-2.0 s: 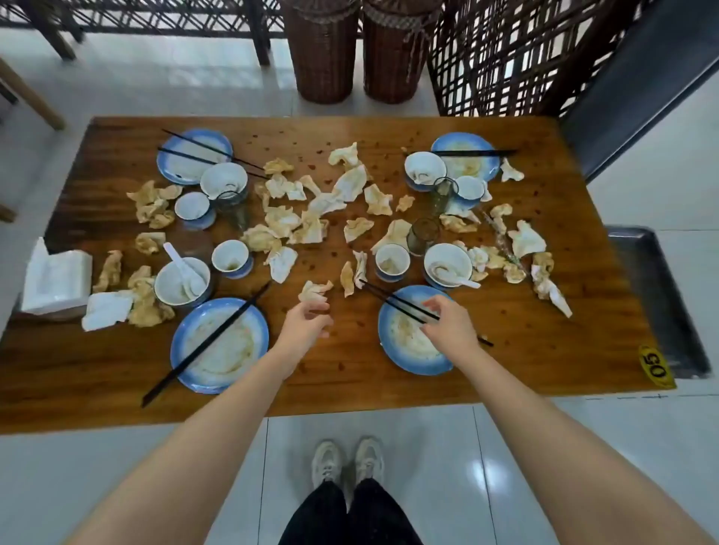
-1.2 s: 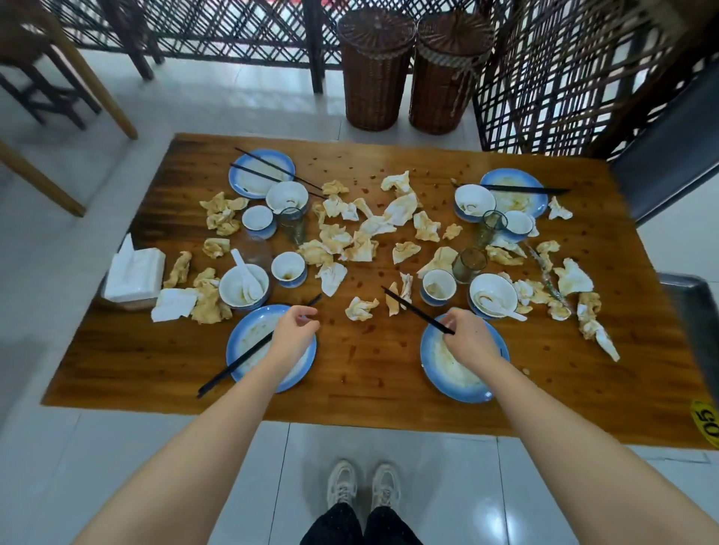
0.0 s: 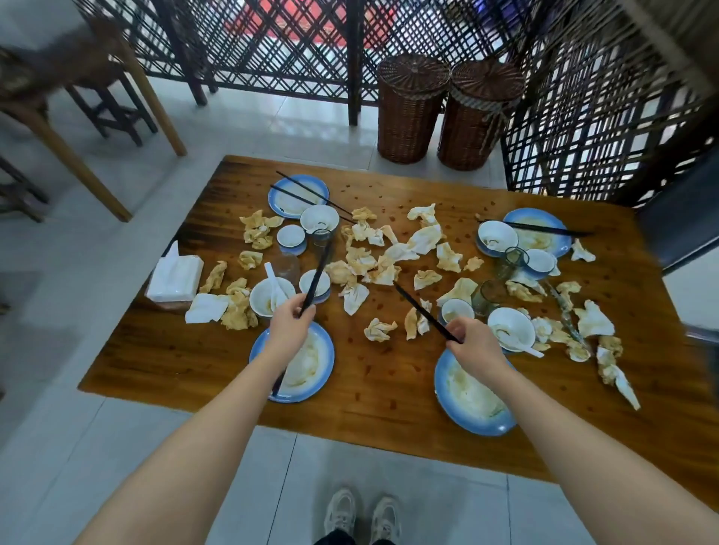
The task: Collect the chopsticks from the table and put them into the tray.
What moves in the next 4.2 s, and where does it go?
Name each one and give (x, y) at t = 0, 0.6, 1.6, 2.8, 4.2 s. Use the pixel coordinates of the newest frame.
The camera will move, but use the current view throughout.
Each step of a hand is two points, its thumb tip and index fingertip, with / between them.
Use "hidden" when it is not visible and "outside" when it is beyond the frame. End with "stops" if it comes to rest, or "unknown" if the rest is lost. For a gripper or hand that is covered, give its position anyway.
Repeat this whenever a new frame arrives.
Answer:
pair of black chopsticks: (440, 326) (437, 241) (418, 213) (452, 209) (530, 223)
pair of black chopsticks: (302, 315) (287, 243) (316, 191) (317, 158) (418, 225)
pair of black chopsticks: (313, 199) (313, 199) (313, 199) (320, 168) (421, 230)
left hand: (311, 304)/(312, 291) (310, 242)/(297, 225) (308, 202)/(320, 191) (325, 141)/(332, 155) (422, 209)/(430, 221)
right hand: (448, 343)/(444, 330) (442, 255)/(444, 245) (414, 220)/(417, 213) (446, 218)/(452, 211) (530, 230)/(529, 223)

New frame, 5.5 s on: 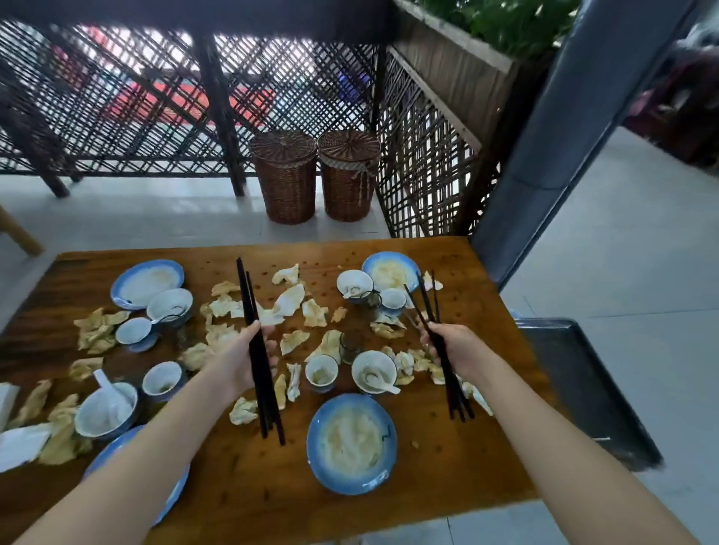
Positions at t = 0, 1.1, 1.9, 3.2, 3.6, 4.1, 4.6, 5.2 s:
pair of black chopsticks: (438, 348) outside outside (604, 388) (608, 382) (615, 386) stops
pair of black chopsticks: (257, 348) (631, 485) (645, 394) (575, 364) (581, 377) (598, 382) (608, 389) (608, 389)
pair of black chopsticks: (263, 356) (624, 491) (642, 401) (577, 370) (583, 383) (600, 386) (605, 393) (605, 393)
pair of black chopsticks: (446, 351) outside outside (606, 391) (602, 387) (610, 389) stops
left hand: (262, 324)/(280, 331) (605, 439)/(626, 459) (628, 370)/(642, 381) (570, 358)/(577, 362) (578, 370)/(581, 374) (591, 373)/(596, 379) (593, 363)/(591, 373) (585, 305)/(592, 304)
right hand: (427, 327)/(419, 333) outside outside (606, 390)/(598, 382) (623, 389)/(612, 380) (654, 379)/(640, 380) (668, 372)/(654, 372) (647, 318)/(632, 319)

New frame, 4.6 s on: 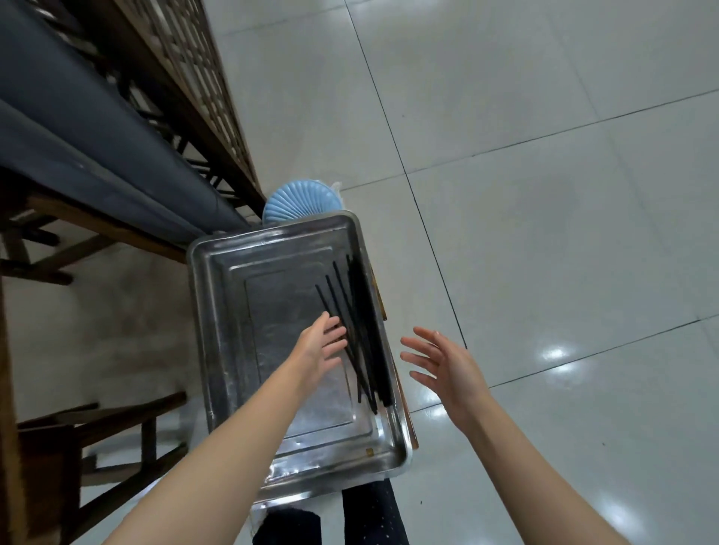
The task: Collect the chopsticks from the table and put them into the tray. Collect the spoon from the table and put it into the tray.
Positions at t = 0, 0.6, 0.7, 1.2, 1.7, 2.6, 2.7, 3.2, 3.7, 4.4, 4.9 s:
left hand: (327, 316)/(340, 322) (15, 329)/(53, 312) outside outside outside outside outside outside outside outside outside
right hand: (432, 333)/(413, 331) (233, 322)/(222, 317) (145, 334)/(141, 330) outside outside outside outside outside outside outside outside

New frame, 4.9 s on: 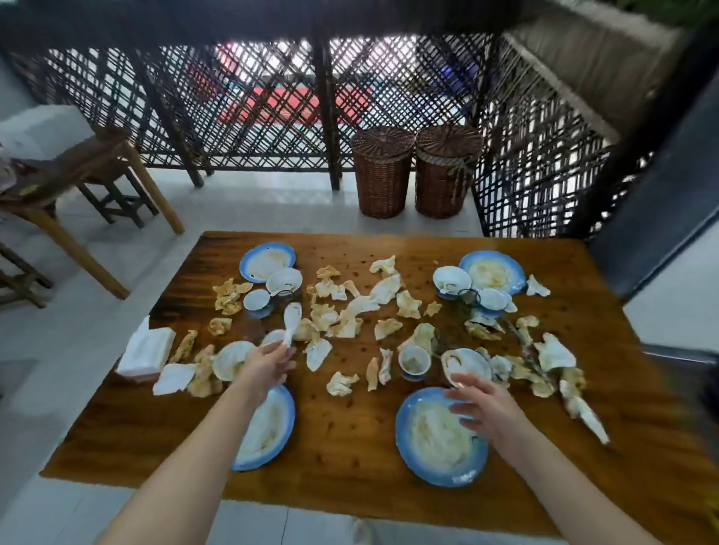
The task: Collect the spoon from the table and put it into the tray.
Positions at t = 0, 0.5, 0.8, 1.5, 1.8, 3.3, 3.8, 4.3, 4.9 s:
white ceramic soup spoon: (454, 367) outside outside outside outside outside stops
white ceramic soup spoon: (291, 323) (558, 377) (669, 387) outside outside outside stops
left hand: (288, 347)/(289, 345) (556, 406)/(552, 398) (671, 417)/(663, 411) outside outside outside outside outside (604, 449)/(589, 436)
right hand: (455, 385)/(449, 379) outside outside outside outside outside outside outside (715, 392)/(698, 384)

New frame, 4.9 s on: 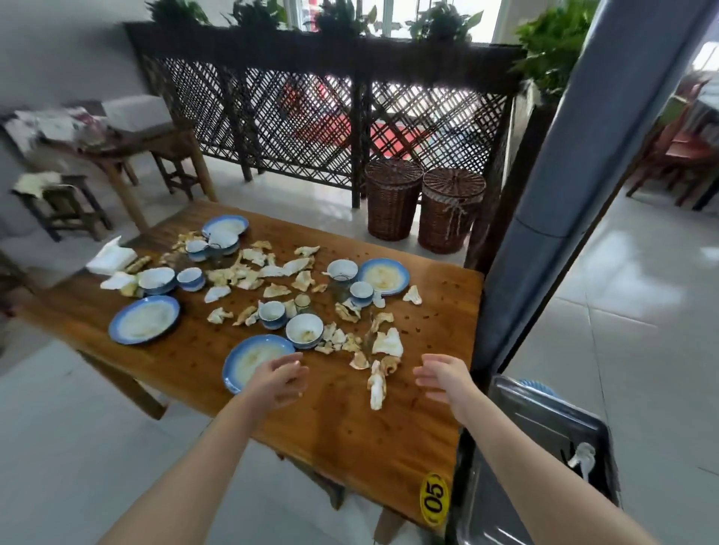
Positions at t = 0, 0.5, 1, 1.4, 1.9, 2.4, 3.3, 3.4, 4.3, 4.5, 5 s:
white ceramic soup spoon: (338, 275) (338, 275) (338, 275) (339, 272) (291, 249) (259, 247) (273, 260) (277, 262) (346, 444) (387, 477) (532, 503)
white ceramic soup spoon: hidden (219, 245) (219, 245) (219, 245) (219, 245) (219, 245) (238, 231) (245, 232) (331, 365) (369, 393) (489, 409)
left hand: (302, 363)/(305, 358) (236, 315)/(238, 311) (219, 277)/(223, 275) (221, 274)/(226, 274) (202, 248)/(209, 249) (197, 237)/(202, 239) (222, 236)/(230, 231) (226, 239)/(235, 235) (293, 379)/(313, 365) (333, 401)/(350, 394) (454, 412)/(468, 408)
right hand: (425, 365)/(421, 359) (349, 306)/(350, 300) (317, 273)/(322, 269) (317, 269)/(322, 270) (276, 255)/(273, 252) (244, 250)/(250, 245) (254, 260)/(260, 256) (256, 264)/(263, 259) (304, 448)/(329, 441) (340, 481)/(368, 477) (491, 511)/(521, 505)

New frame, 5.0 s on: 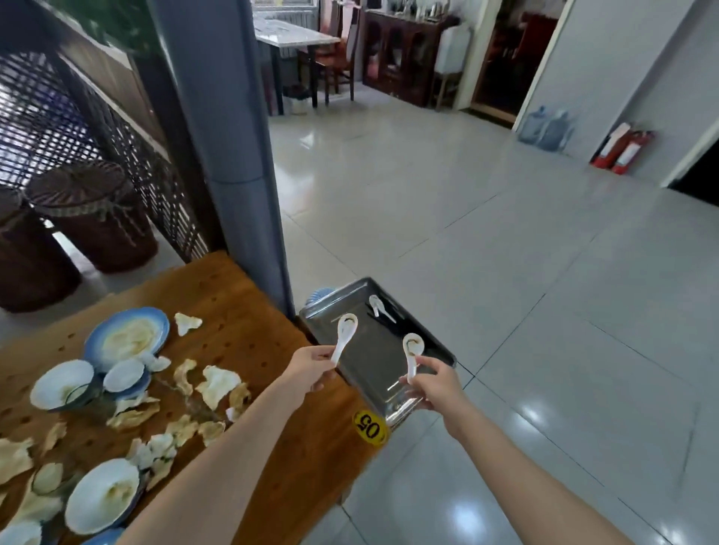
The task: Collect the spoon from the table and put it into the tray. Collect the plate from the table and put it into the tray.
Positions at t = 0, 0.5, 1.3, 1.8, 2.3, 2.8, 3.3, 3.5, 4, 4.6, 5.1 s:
white ceramic soup spoon: (412, 354) (430, 322) (422, 320) (411, 329) stops
white ceramic soup spoon: (344, 335) (358, 318) (383, 322) (387, 329) (410, 332) (408, 344) stops
left hand: (334, 363)/(335, 350) (354, 336)/(356, 330) (387, 323)/(386, 322) (392, 331)/(390, 329) (418, 330)/(415, 333) (414, 325)/(410, 325) (360, 341)/(357, 336) (329, 354)/(327, 346) (215, 422)/(209, 414) outside outside
right hand: (411, 385)/(413, 361) (424, 341)/(421, 336) (434, 324)/(429, 321) (430, 332)/(427, 332) (467, 331)/(464, 332) (463, 317)/(459, 317) (434, 327)/(429, 323) (414, 336)/(410, 330) (328, 357)/(323, 352) (194, 483)/(186, 482) outside/(161, 533)

